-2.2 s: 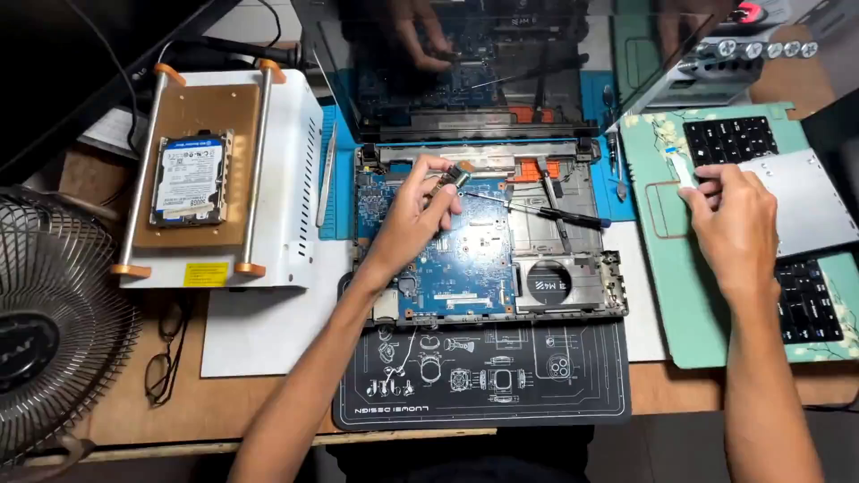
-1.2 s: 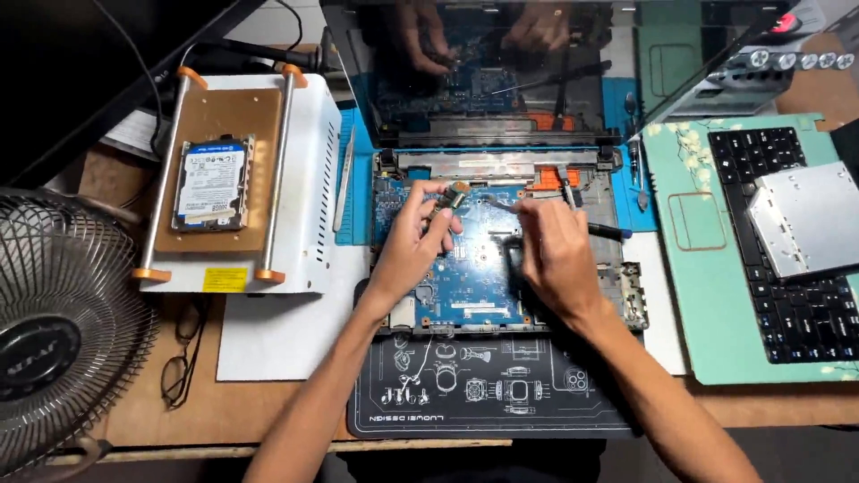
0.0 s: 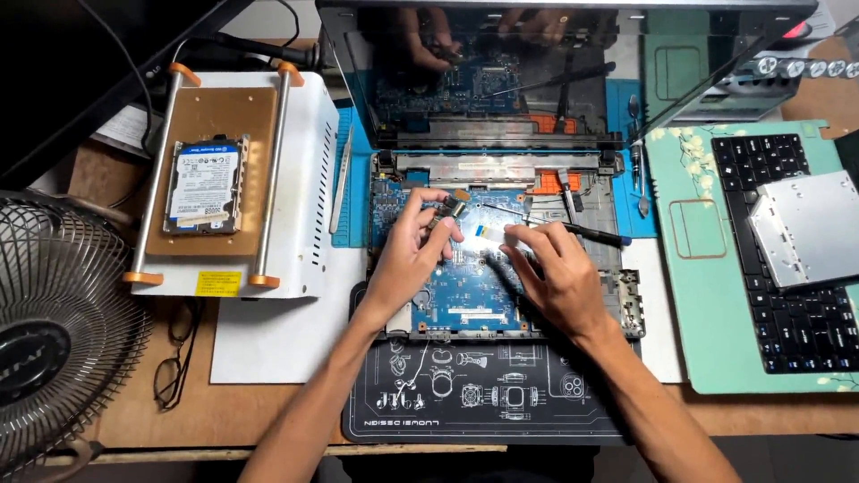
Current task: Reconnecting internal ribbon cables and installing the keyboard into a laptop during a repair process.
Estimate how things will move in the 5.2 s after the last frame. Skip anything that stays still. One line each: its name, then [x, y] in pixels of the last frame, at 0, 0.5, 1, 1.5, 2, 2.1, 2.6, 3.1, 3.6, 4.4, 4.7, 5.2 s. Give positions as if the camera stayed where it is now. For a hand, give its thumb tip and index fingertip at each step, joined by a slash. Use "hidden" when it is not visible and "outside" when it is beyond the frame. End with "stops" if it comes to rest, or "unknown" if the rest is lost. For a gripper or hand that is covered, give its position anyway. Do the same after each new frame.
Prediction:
small circuit board: [452, 208] [455, 206] [457, 216] [449, 218] [441, 225] [438, 226] [440, 226] [447, 227] [448, 229] [478, 259] stops
white ribbon cable with blue ends: [502, 237] [501, 234] [498, 229] [500, 233] [497, 234] [497, 234] [497, 235] [495, 238] [525, 277] [545, 289] [556, 295] [555, 298]
left hand: [448, 221]/[452, 201] [448, 228]/[454, 198] [449, 228]/[457, 199] [462, 228]/[459, 209] [459, 231]/[459, 225] [460, 228]/[456, 222] [456, 227]/[459, 239] [457, 231]/[460, 244] [452, 231]/[466, 238] [500, 258]/[508, 243] stops
right hand: [508, 249]/[505, 232] [513, 247]/[507, 230] [513, 245]/[508, 228] [512, 247]/[507, 230] [510, 248]/[505, 231] [511, 248]/[505, 232] [510, 249]/[504, 232] [506, 250]/[499, 234] [507, 254]/[505, 238] [506, 254]/[509, 252] [509, 252]/[516, 248] [501, 261]/[507, 259]

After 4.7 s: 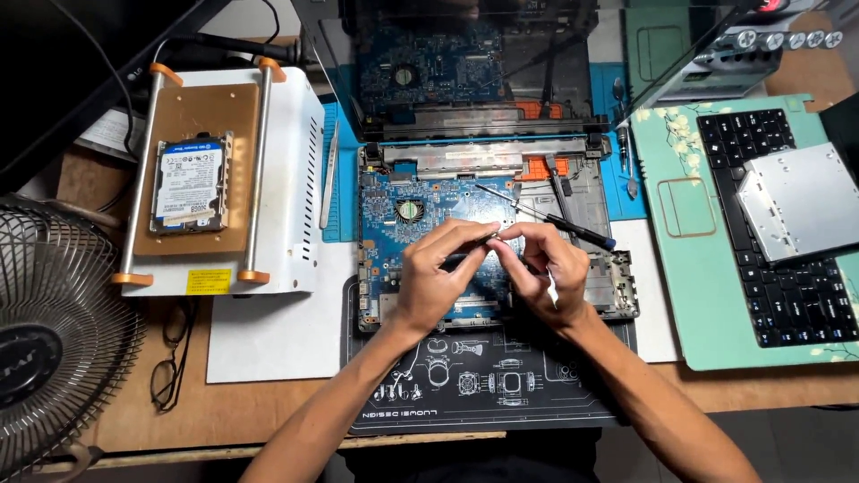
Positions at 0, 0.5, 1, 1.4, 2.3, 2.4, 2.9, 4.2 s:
small circuit board: [470, 246] [467, 252] [457, 215] [457, 214] [410, 198] [419, 201] [442, 210] [457, 225]
white ribbon cable with blue ends: [548, 279] [546, 282] [506, 235] [503, 237] [466, 257] [463, 273] [531, 271] [490, 223]
left hand: [489, 244]/[499, 228] [487, 245]/[501, 224] [462, 230]/[474, 190] [463, 225]/[475, 182] [438, 206]/[429, 159] [442, 212]/[439, 169] [458, 220]/[463, 188] [455, 221]/[470, 205]
right hand: [499, 239]/[505, 234] [492, 248]/[498, 246] [506, 242]/[513, 217] [497, 237]/[506, 221] [469, 303]/[458, 269] [491, 309]/[453, 274] [515, 260]/[507, 253] [500, 234]/[490, 216]

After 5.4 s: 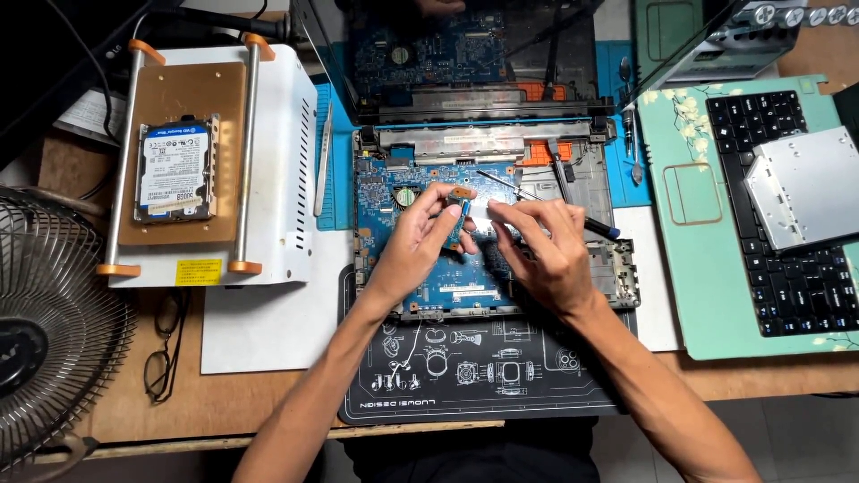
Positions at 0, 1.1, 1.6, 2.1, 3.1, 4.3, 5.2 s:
small circuit board: [459, 212] [454, 200] [424, 187] [420, 186] [483, 225] [490, 217] [611, 267]
white ribbon cable with blue ends: [490, 211] [491, 212] [463, 238] [424, 260] [462, 245] [464, 237] [587, 281]
black-handled screwdriver: [585, 221] [585, 221] [585, 221] [585, 221] [585, 221] [533, 195] [635, 196]
left hand: [457, 209]/[475, 196] [459, 215]/[460, 196] [430, 198]/[428, 193] [421, 196]/[418, 171] [474, 239]/[480, 198] [490, 252]/[478, 177] [603, 299]/[609, 232]
right hand: [501, 222]/[491, 205] [498, 224]/[490, 203] [481, 257]/[480, 243] [490, 259]/[490, 238] [498, 236]/[493, 214] [531, 197]/[520, 183] [620, 200]/[624, 197]

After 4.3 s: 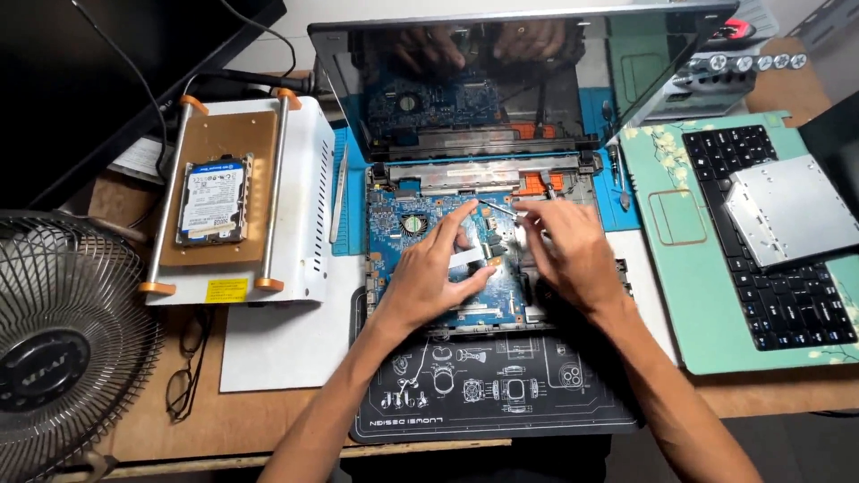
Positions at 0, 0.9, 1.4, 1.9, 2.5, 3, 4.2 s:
small circuit board: [487, 239] [609, 284] [632, 288] stops
white ribbon cable with blue ends: [464, 258] [569, 299] [588, 303] stops
black-handled screwdriver: [525, 217] [657, 218] [701, 199] [704, 195] [706, 202] [705, 205] [675, 216]
left hand: [488, 271]/[475, 203] [597, 315]/[598, 252] [618, 319]/[612, 258] [622, 323]/[610, 263] [621, 314]/[608, 258] [624, 308]/[606, 261] [631, 313]/[611, 261]
right hand: [525, 221]/[514, 208] [606, 223]/[610, 220] [653, 221]/[653, 220] [660, 223]/[664, 219] [662, 230]/[665, 227] [658, 232]/[658, 230] [619, 277]/[640, 242]

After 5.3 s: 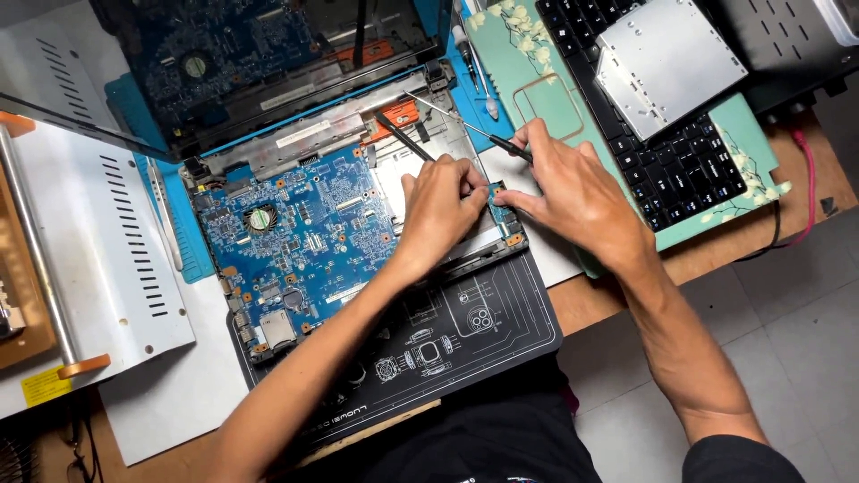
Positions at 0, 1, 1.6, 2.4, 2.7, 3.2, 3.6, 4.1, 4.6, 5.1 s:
white ribbon cable with blue ends: [474, 246] [474, 246] [474, 246] [438, 260] [438, 259] [436, 258] [432, 259] [430, 261] [426, 264] [453, 253]
black-handled screwdriver: [491, 138] [619, 100] [542, 216] [429, 264] [430, 261] [427, 261] [423, 260] [420, 260] [415, 264] [451, 292]
flat metal pry tool: [420, 152] [541, 119] stops
left hand: [482, 193]/[482, 194] [536, 125]/[552, 119] [393, 187]/[400, 185] [383, 282]/[393, 272] [382, 280]/[396, 271] [375, 281]/[384, 268] [372, 284]/[386, 275] [371, 282]/[385, 275] [365, 283]/[383, 283] [392, 320]/[390, 278]
right hand: [502, 204]/[516, 158] [606, 132]/[632, 136] [518, 215]/[509, 215] [433, 276]/[419, 262] [434, 272]/[420, 260] [433, 270]/[425, 257] [430, 272]/[427, 256] [423, 274]/[422, 260] [418, 283]/[413, 262] [461, 284]/[429, 271]

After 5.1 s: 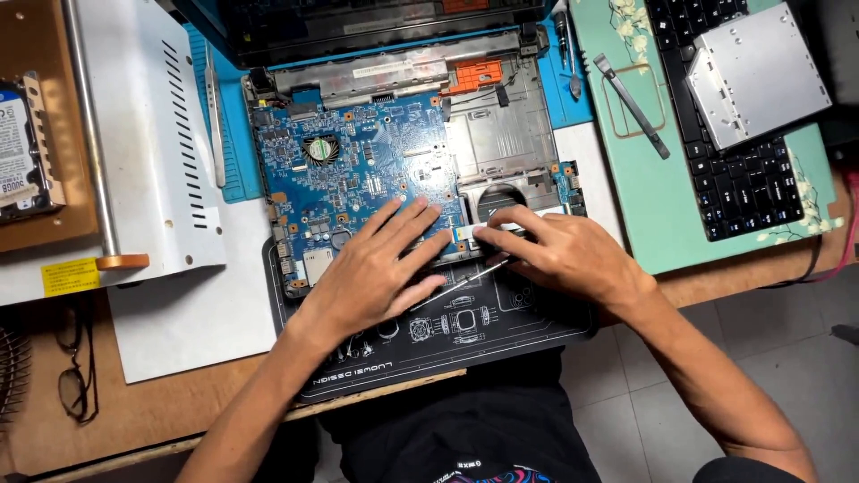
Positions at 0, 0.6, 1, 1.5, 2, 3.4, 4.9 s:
black-handled screwdriver: [505, 263] [501, 257] [563, 200] [581, 140] [575, 135] [569, 146] [572, 148]
left hand: [446, 278]/[450, 237] [438, 269]/[457, 236] [425, 270]/[418, 204] [393, 238]/[387, 187] [394, 232]/[389, 190] [392, 225]/[392, 197] [399, 226]/[396, 201]
right hand: [513, 258]/[488, 237] [505, 258]/[483, 237] [532, 213]/[534, 181] [578, 145]/[581, 137] [575, 145]/[580, 135] [587, 152]/[588, 147] [619, 134]/[633, 120]

